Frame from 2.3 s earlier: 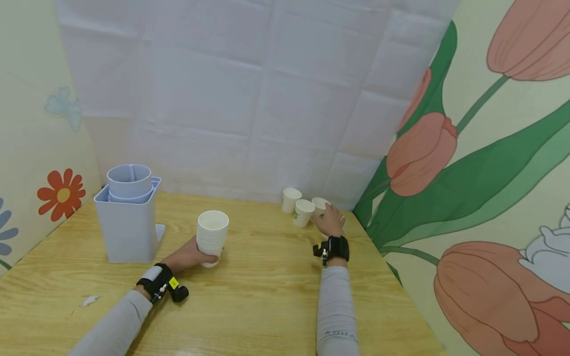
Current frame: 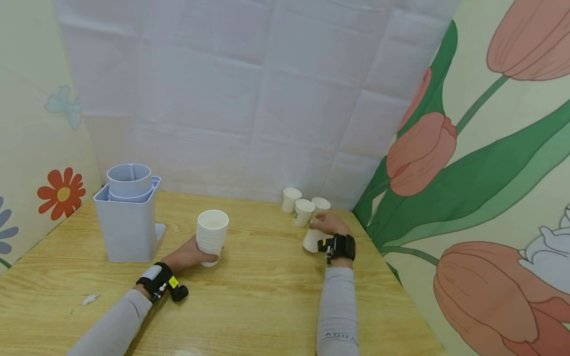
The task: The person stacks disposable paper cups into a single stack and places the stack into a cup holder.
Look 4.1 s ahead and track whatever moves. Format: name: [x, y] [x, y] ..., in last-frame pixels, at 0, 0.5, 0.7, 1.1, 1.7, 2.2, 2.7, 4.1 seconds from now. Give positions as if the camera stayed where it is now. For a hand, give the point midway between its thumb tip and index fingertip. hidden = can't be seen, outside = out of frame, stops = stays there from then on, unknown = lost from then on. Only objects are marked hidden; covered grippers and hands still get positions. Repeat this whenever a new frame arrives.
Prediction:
white paper cup with green logo: [314, 240] [291, 230] [280, 228] [255, 216] [224, 202] [215, 211] [211, 218] [211, 225]
right hand: [324, 222] [298, 214] [285, 210] [267, 194] [242, 190] [227, 203] [218, 210] [219, 213]

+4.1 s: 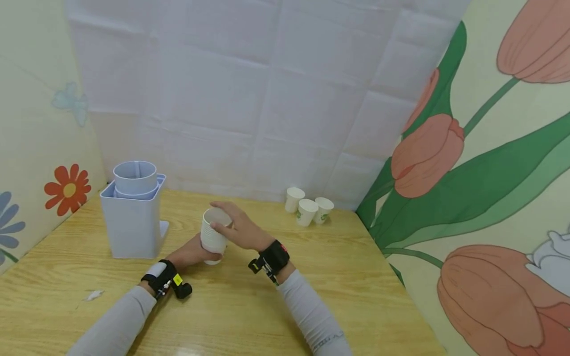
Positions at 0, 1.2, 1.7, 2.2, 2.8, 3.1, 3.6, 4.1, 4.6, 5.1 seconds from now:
white paper cup with green logo: [306, 213] [304, 210] [302, 213] [298, 224] [261, 201] [249, 195] [225, 208] [220, 212] [215, 221] [214, 222]
right hand: [224, 212] [313, 206] [311, 209] [307, 217] [275, 193] [268, 190] [244, 201] [233, 208] [221, 220] [221, 220]

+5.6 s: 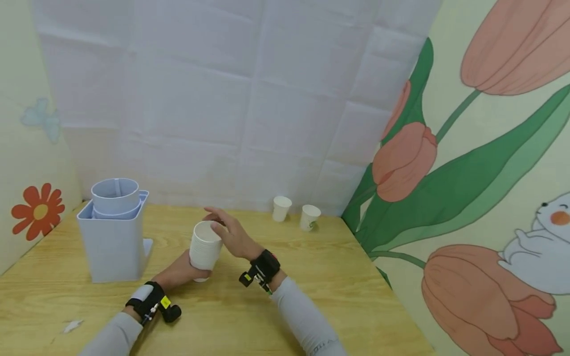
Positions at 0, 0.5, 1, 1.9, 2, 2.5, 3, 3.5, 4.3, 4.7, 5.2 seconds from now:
white paper cup with green logo: [309, 218] [309, 218] [307, 217] [303, 217] [303, 218] [303, 223] [301, 237] [294, 242] [260, 238] [248, 210] [224, 217]
right hand: [219, 216] [266, 200] [309, 204] [311, 212] [310, 213] [308, 219] [307, 225] [298, 230] [269, 219] [265, 196] [240, 207]

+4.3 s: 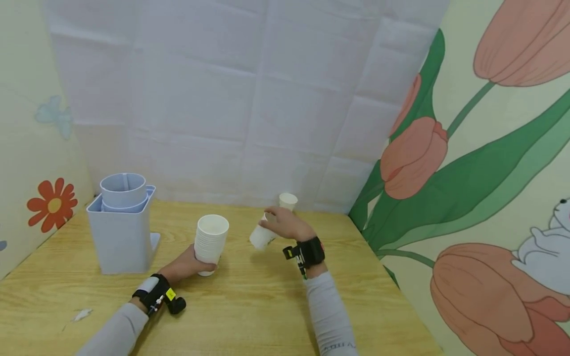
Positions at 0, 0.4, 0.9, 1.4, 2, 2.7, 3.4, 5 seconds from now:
white paper cup with green logo: [263, 233] [249, 204] [224, 210] [215, 217] [210, 221] [209, 228] hidden hidden
white paper cup with green logo: [288, 203] [288, 203] [288, 203] [288, 203] [288, 203] [288, 203] [288, 203] [276, 213]
right hand: [273, 216] [268, 192] [243, 202] [229, 209] [222, 213] [212, 227] [249, 201] [282, 202]

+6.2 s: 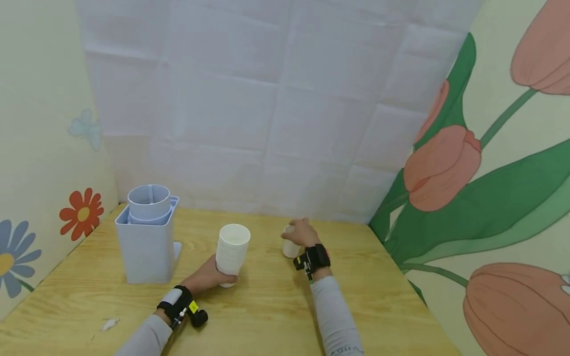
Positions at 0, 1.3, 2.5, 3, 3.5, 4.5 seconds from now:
stack of white paper cups: [232, 254] [231, 256] [227, 255] [229, 257] [230, 256] [197, 162]
white paper cup with green logo: [291, 242] [245, 222] [229, 239] hidden hidden hidden
left hand: [249, 267] [250, 267] [248, 268] [224, 239] [233, 231] [196, 140]
right hand: [297, 233] [263, 202] [234, 224] [256, 221] [253, 232] [222, 143]

